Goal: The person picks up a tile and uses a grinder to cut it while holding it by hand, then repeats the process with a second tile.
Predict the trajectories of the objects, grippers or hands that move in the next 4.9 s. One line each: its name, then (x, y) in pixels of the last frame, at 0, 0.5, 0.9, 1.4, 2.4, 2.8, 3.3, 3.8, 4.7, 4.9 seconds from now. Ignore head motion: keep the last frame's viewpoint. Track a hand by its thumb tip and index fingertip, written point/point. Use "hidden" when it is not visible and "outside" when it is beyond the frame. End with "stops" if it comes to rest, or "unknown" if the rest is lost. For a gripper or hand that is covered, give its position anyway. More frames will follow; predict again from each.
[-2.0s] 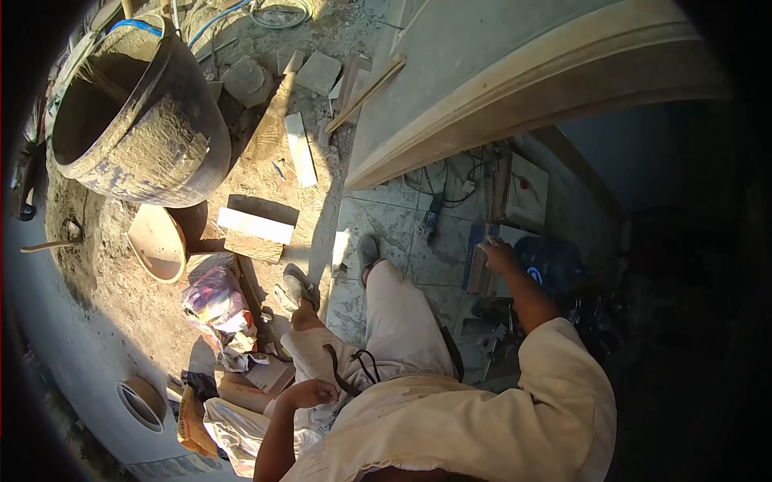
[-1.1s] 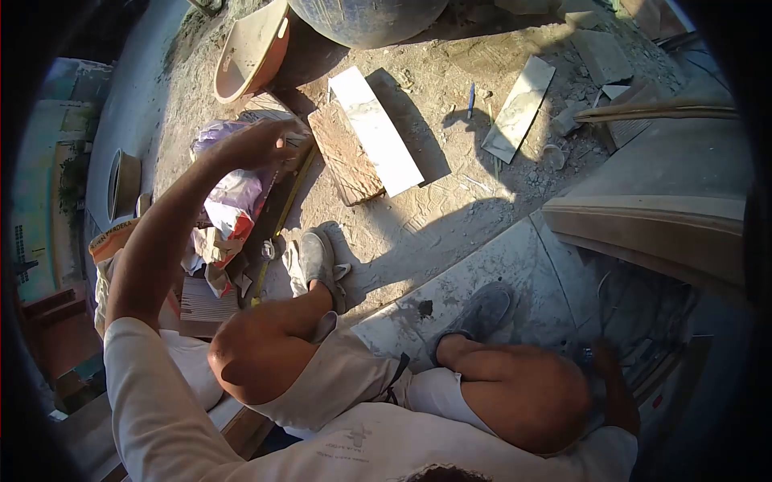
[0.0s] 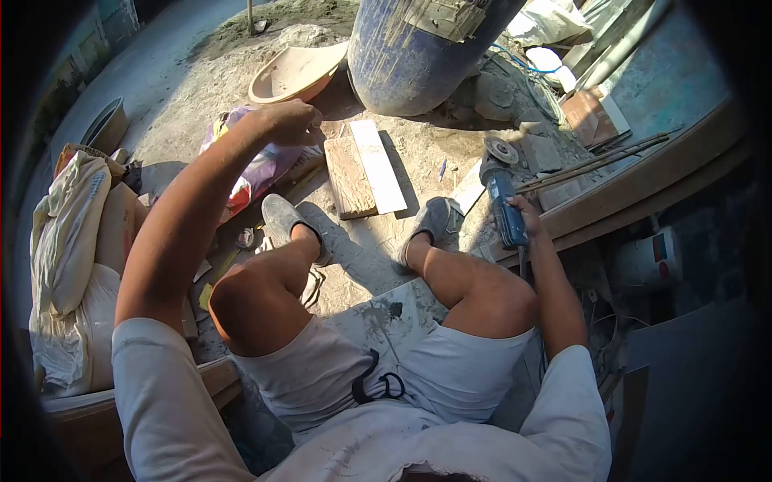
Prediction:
blue angle grinder: (503, 195) (462, 187) (460, 196) (458, 190) (459, 193) (458, 193) (458, 193) (459, 191) (459, 190) (456, 199)
white marble-patterned tile strip: (379, 166) (379, 166) (376, 165) (379, 141) (386, 141) (387, 141) (386, 141) (380, 162) stops
left hand: (310, 144)/(314, 129) (378, 214)/(374, 225) (384, 196)/(386, 197) (385, 139)/(388, 145) (390, 142)/(395, 143) (392, 139)/(397, 142) (391, 139)/(396, 140) (386, 181)/(390, 183) (363, 220)/(351, 223) (324, 202)/(309, 202)
right hand: (509, 198)/(492, 205) (459, 193)/(458, 196) (458, 206)/(469, 204) (450, 207)/(467, 201) (451, 206)/(467, 203) (450, 206)/(466, 203) (449, 206)/(466, 203) (452, 205)/(468, 202) (451, 210)/(467, 204) (447, 215)/(465, 208)

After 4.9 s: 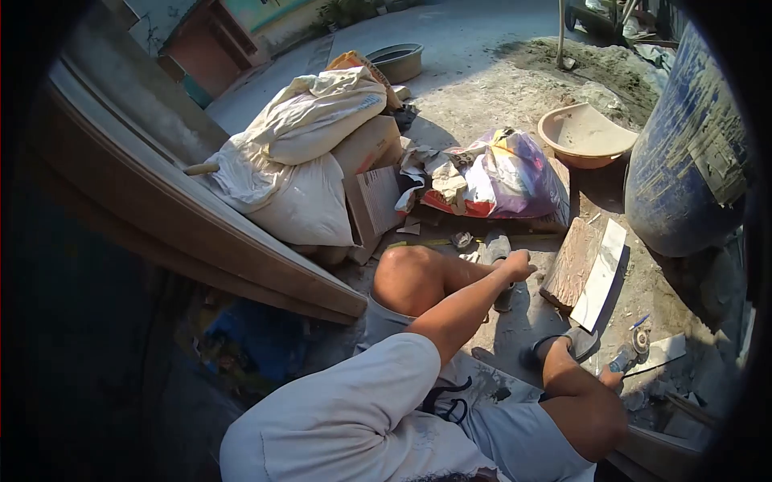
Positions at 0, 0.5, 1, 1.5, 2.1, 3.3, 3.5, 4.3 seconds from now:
blue angle grinder: (625, 357) (614, 373) (618, 360) (618, 357) (675, 280) (670, 294) (670, 293) (600, 366)
white marble-patterned tile strip: (601, 275) (602, 272) (602, 270) (607, 261) (610, 253) (610, 253) (610, 253) (621, 254)
left hand: (537, 269)/(526, 258) (591, 272)/(600, 253) (576, 331)/(602, 322) (588, 321)/(602, 313) (644, 299)/(653, 285) (645, 321)/(661, 316) (640, 326)/(661, 309) (577, 312)/(602, 279)
right hand: (607, 363)/(623, 371) (597, 378)/(613, 384) (596, 368)/(615, 375) (596, 368)/(617, 372) (653, 291)/(670, 304) (695, 304)/(676, 286) (678, 284)/(675, 287) (591, 359)/(611, 357)

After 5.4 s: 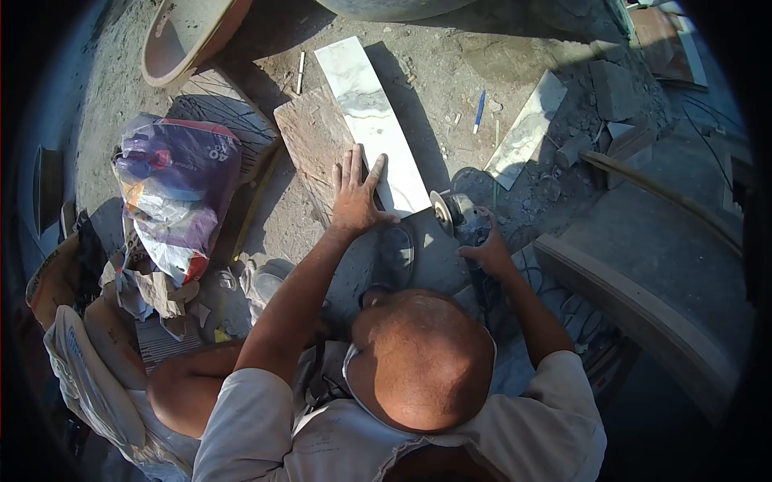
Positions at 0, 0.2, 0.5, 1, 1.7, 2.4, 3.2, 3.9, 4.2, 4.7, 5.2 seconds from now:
blue angle grinder: (475, 235) (475, 234) (476, 234) (472, 162) (433, 100) (424, 91) (423, 98) (428, 113) (431, 123) (438, 140) (442, 158)
right hand: (459, 253)/(479, 209) (459, 254)/(480, 209) (459, 252)/(479, 208) (457, 153)/(473, 124) (408, 87)/(443, 62) (397, 78)/(432, 50) (395, 83)/(433, 55) (403, 100)/(439, 71) (406, 111)/(443, 81) (413, 127)/(446, 97) (419, 149)/(448, 115)

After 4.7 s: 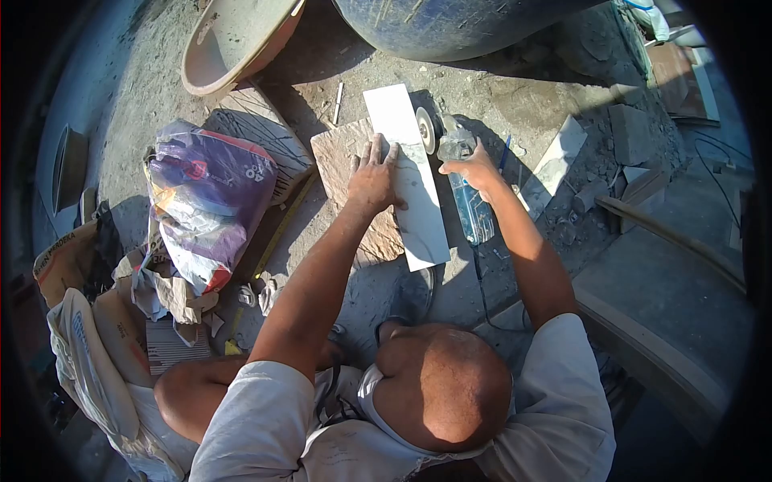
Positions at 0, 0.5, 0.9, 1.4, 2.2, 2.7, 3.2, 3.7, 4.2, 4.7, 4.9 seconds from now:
blue angle grinder: (466, 183) (468, 201) (473, 214) (477, 228) (481, 249) (485, 259) (486, 273) (486, 280) (487, 284) (502, 296) (514, 307)
right hand: (444, 170)/(475, 141) (448, 191)/(476, 159) (453, 206)/(478, 173) (458, 220)/(481, 187) (458, 249)/(491, 211) (463, 260)/(491, 222) (467, 277)/(493, 238) (468, 285)/(491, 246) (468, 291)/(492, 251) (485, 304)/(510, 269) (504, 302)/(529, 276)

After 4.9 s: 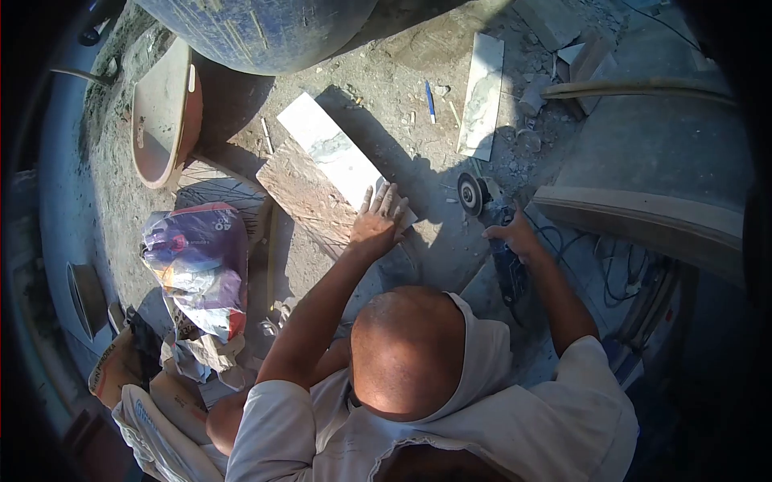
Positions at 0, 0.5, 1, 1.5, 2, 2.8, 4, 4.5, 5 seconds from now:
blue angle grinder: (501, 235) (506, 239) (512, 249) (506, 256) (507, 252) (508, 258) (502, 244) (505, 245) (515, 252)
white marble-patterned tile strip: (345, 160) (348, 166) (310, 141) (314, 140) (315, 139) (319, 141) (320, 164) (339, 216) (356, 181)
left hand: (403, 236)/(405, 200) (404, 227)/(411, 201) (310, 197)/(306, 162) (314, 189)/(320, 147) (319, 185)/(323, 146) (322, 189)/(328, 149) (361, 221)/(310, 209) (285, 251)/(305, 212) (300, 151)/(295, 120)
right hand: (485, 234)/(505, 199) (494, 236)/(506, 210) (501, 245)/(506, 222) (497, 249)/(501, 225) (498, 248)/(503, 225) (497, 248)/(501, 229) (498, 241)/(501, 225) (500, 236)/(500, 225) (509, 245)/(510, 226)

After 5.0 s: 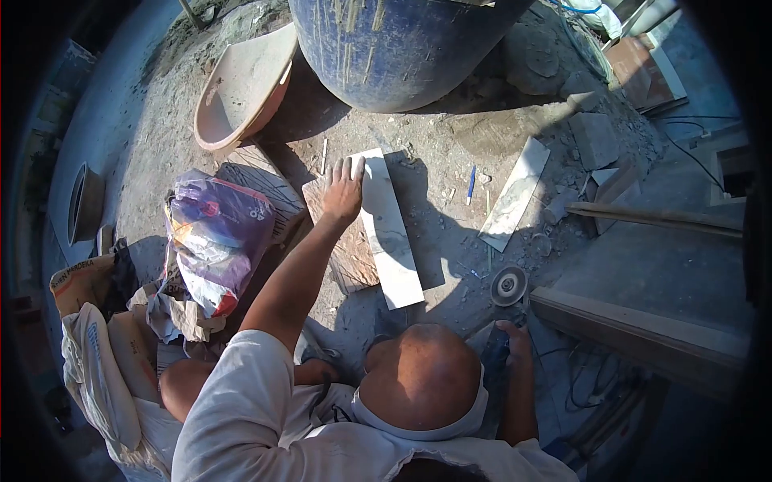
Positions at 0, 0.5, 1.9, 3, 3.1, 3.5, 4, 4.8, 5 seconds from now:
blue angle grinder: (501, 334) (494, 319) (498, 333) (472, 236) (467, 231) (453, 241) (462, 247) (386, 197) (390, 197)
white marble-patterned tile strip: (387, 229) (384, 223) (390, 208) (374, 219) (374, 219) (374, 219) (379, 216) (386, 214) (386, 214)
left hand: (353, 184)/(361, 156) (400, 293)/(406, 272) (387, 264)/(399, 239) (473, 289)/(450, 256) (467, 290)/(444, 259) (457, 309)/(441, 281) (377, 283)/(393, 256) (392, 197)/(391, 190) (397, 198)/(396, 188)
right hand: (498, 326)/(504, 311) (493, 311)/(497, 301) (497, 325)/(502, 312) (453, 254)/(461, 237) (441, 253)/(470, 232) (428, 260)/(454, 245) (440, 272)/(458, 256) (380, 233)/(403, 202) (384, 236)/(410, 206)

